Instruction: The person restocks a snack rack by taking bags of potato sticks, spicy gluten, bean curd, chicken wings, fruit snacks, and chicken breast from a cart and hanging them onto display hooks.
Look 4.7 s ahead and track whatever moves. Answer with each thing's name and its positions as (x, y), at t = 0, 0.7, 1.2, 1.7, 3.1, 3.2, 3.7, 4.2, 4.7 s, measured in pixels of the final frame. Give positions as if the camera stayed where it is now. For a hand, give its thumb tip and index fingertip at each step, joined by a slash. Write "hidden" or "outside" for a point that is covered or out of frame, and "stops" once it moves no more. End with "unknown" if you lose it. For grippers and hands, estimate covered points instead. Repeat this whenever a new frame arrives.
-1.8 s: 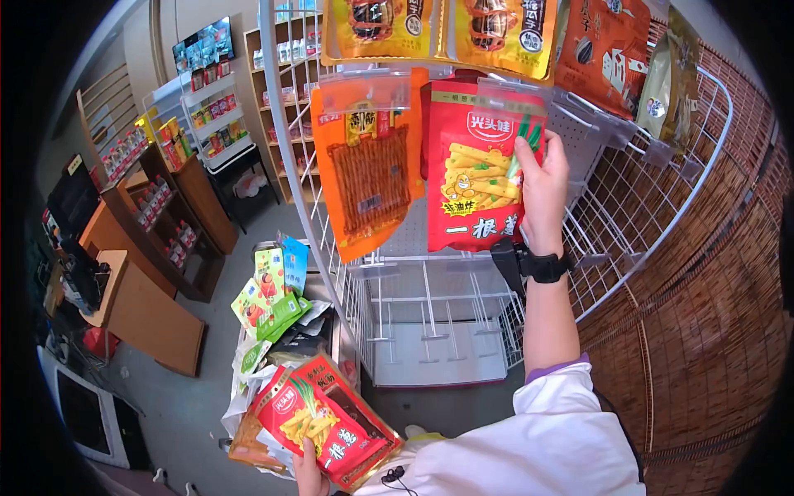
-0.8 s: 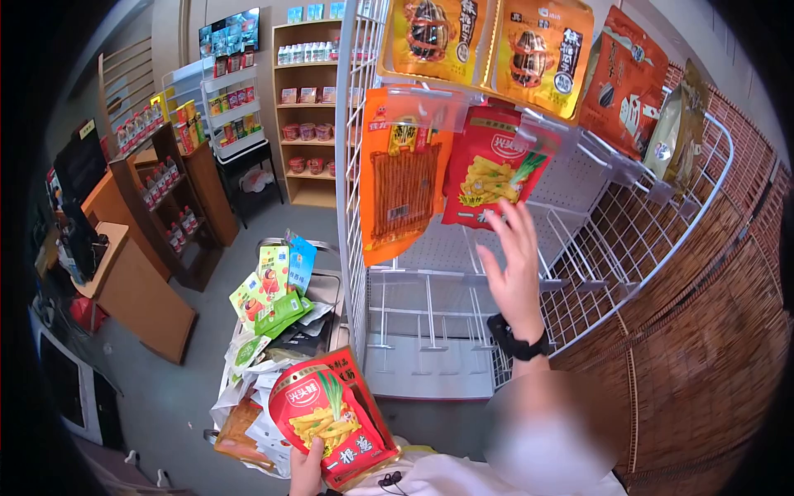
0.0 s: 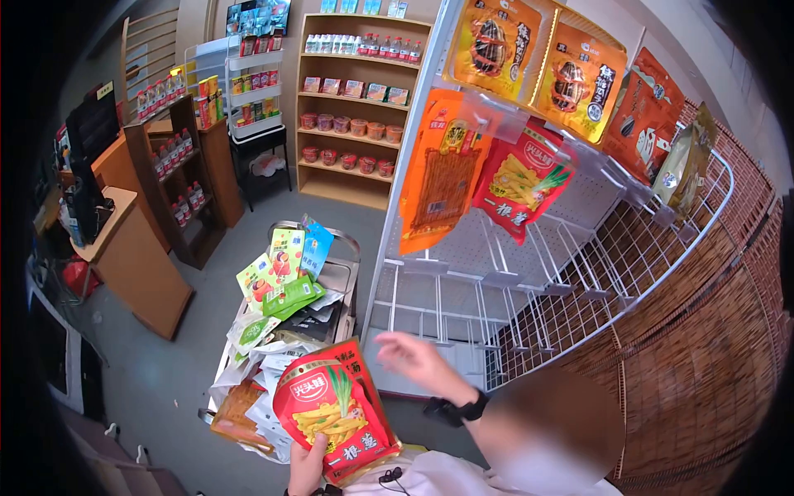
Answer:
red potato stick bag: (324, 417) (347, 412) (533, 245) (539, 224) (539, 204) (533, 199) (528, 193) stops
red spicy gluten pack with bull drawing: (362, 397) (367, 461) (388, 394) (403, 385) (402, 401) (395, 408) (364, 430) (369, 435) (416, 408)
left hand: (318, 435)/(319, 423) (334, 441)/(337, 432) (355, 415)/(371, 416) (370, 410)/(383, 409) (368, 427)/(383, 423) (363, 433)/(377, 429) (344, 452)/(349, 446) (363, 453)/(363, 432) (375, 438)/(358, 416)
right hand: (385, 358)/(379, 342) (363, 390)/(355, 385) (565, 237)/(556, 230) (573, 216)/(563, 211) (574, 188)/(560, 187) (567, 191)/(555, 188) (480, 325)/(478, 322) (415, 412)/(416, 387) (431, 392)/(429, 379)

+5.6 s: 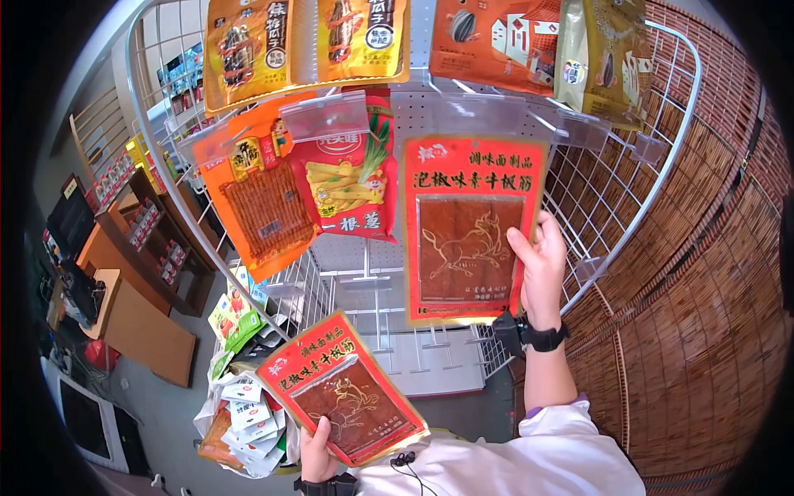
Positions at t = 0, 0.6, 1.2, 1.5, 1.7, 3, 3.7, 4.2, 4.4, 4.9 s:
red spicy gluten pack with bull drawing: (469, 231) (454, 202) (446, 175) (438, 156) (436, 150) (375, 112) (375, 112) (375, 112) (375, 112) hidden
red spicy gluten pack with bull drawing: (341, 391) (322, 403) (319, 400) (312, 403) (308, 405) (474, 232) (469, 197) (467, 198) (464, 189) (459, 172)
left hand: (324, 419)/(321, 401) (307, 431)/(302, 413) (305, 431)/(294, 415) (298, 432)/(285, 415) (295, 435)/(283, 418) (317, 435)/(325, 416) (309, 435)/(317, 418) (312, 435)/(321, 418) (313, 435)/(320, 421) (310, 444)/(313, 427)
right hand: (512, 229)/(521, 213) (504, 202)/(511, 186) (489, 163)/(495, 152) (470, 144)/(475, 133) (470, 145)/(475, 138) (506, 225)/(511, 204) (502, 181)/(507, 163) (504, 177)/(510, 159) (495, 170)/(500, 155) (483, 166)/(488, 152)

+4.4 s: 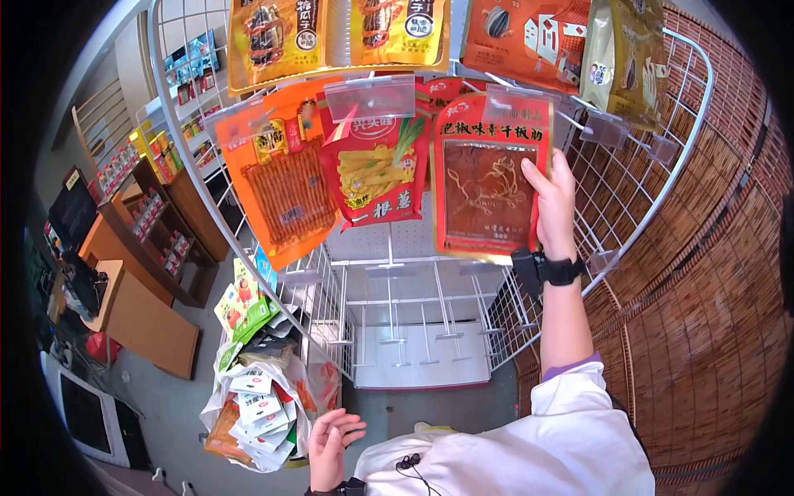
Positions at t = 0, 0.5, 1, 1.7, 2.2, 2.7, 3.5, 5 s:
red spicy gluten pack with bull drawing: (489, 177) (476, 164) (477, 173) stops
gold-edged bean curd pack: (223, 432) (223, 432) (223, 432) (223, 432) (231, 428) (220, 433) (187, 449) (271, 388)
gold-edged bean curd pack: hidden hidden hidden hidden hidden hidden (213, 474) (228, 406)
left hand: (335, 426)/(341, 410) (332, 435)/(333, 417) (301, 435)/(307, 428) (221, 451)/(224, 453) (219, 438)/(222, 439) (203, 433)/(206, 429) (164, 460)/(165, 452) (235, 466)/(248, 450)
right hand: (526, 159)/(530, 146) (511, 156)/(515, 143) (402, 331)/(400, 325) (338, 434)/(333, 427) (351, 451)/(354, 446) (346, 453)/(347, 447) (286, 453)/(265, 430) (266, 428)/(261, 410)

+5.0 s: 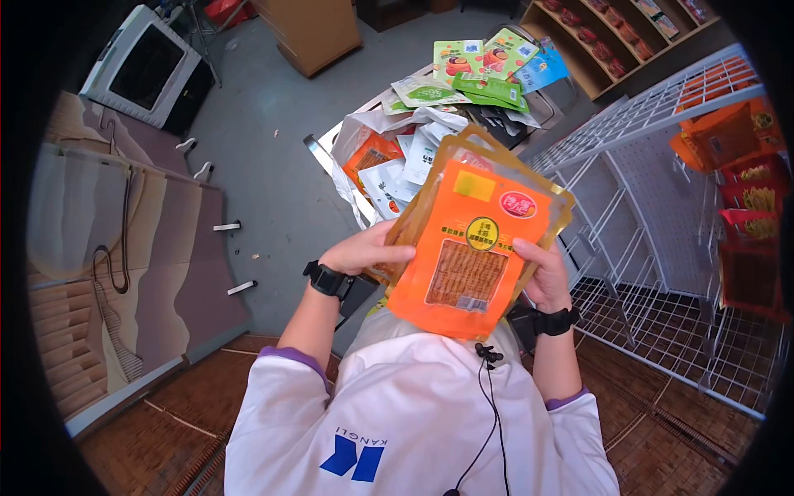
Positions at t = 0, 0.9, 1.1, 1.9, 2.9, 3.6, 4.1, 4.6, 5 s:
gold-edged bean curd pack: (561, 208) (563, 210) (566, 216) (546, 226) (634, 288) (662, 305) (652, 318) (670, 363) (723, 379)
gold-edged bean curd pack: (481, 167) (511, 240) (522, 212) (521, 211) (625, 288) (637, 307) (635, 312) (626, 356) (622, 359)
small orange spicy strip packs: (471, 248) (446, 256) (464, 261) (490, 279) (611, 355) (607, 357) (602, 353) (603, 365) (602, 360)
left hand: (410, 244)/(427, 226) (425, 265)/(440, 239) (442, 273)/(451, 244) (455, 274)/(462, 267) (584, 351)/(579, 338) (600, 367)/(596, 340) (598, 367)/(591, 337) (600, 373)/(600, 347) (597, 369)/(596, 345)
right hand: (517, 241)/(515, 210) (531, 257)/(543, 220) (535, 257)/(554, 223) (522, 306)/(549, 278) (634, 374)/(648, 353) (647, 370)/(650, 367) (645, 363)/(646, 358) (669, 391)/(679, 380) (728, 403)/(736, 393)

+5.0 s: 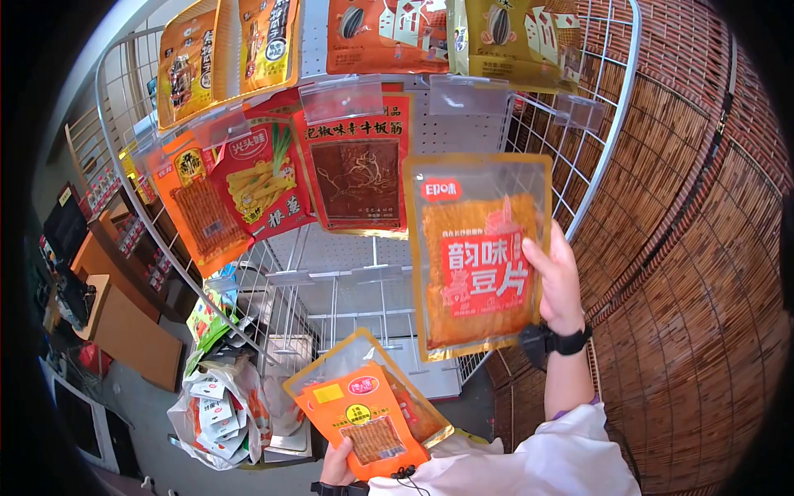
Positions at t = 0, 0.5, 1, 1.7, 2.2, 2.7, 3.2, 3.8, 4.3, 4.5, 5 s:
gold-edged bean curd pack: (479, 254) (465, 206) (465, 203) (465, 178) (453, 154) (440, 154) stops
gold-edged bean curd pack: (395, 397) (393, 397) (391, 397) (387, 395) (385, 394) (369, 383) (351, 371) (375, 355) (446, 278) (465, 248) (466, 247)
right hand: (527, 239)/(528, 214) (510, 180)/(504, 159) (509, 180)/(503, 158) (501, 149)/(495, 136) (475, 131)/(475, 118) (481, 149)/(491, 136) (410, 364)/(404, 356) (425, 352)/(419, 339) (495, 278)/(490, 259) (512, 248)/(506, 231) (504, 222)/(490, 208)

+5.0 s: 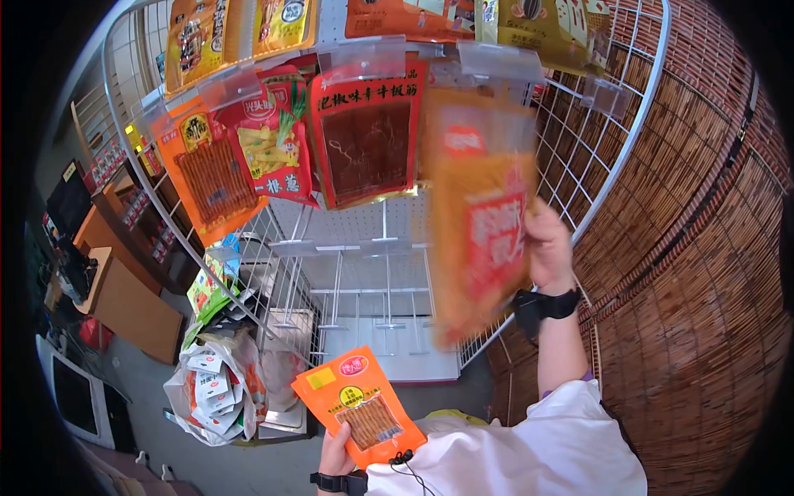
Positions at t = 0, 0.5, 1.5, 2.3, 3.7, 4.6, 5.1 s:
gold-edged bean curd pack: (484, 223) (557, 302) (482, 164) (475, 160) (463, 123) stops
right hand: (525, 200)/(510, 185) (515, 271)/(514, 272) (532, 167)/(527, 151) (522, 163)/(518, 147) (404, 179)/(409, 161) (397, 114)/(401, 102) (422, 128)/(428, 117)

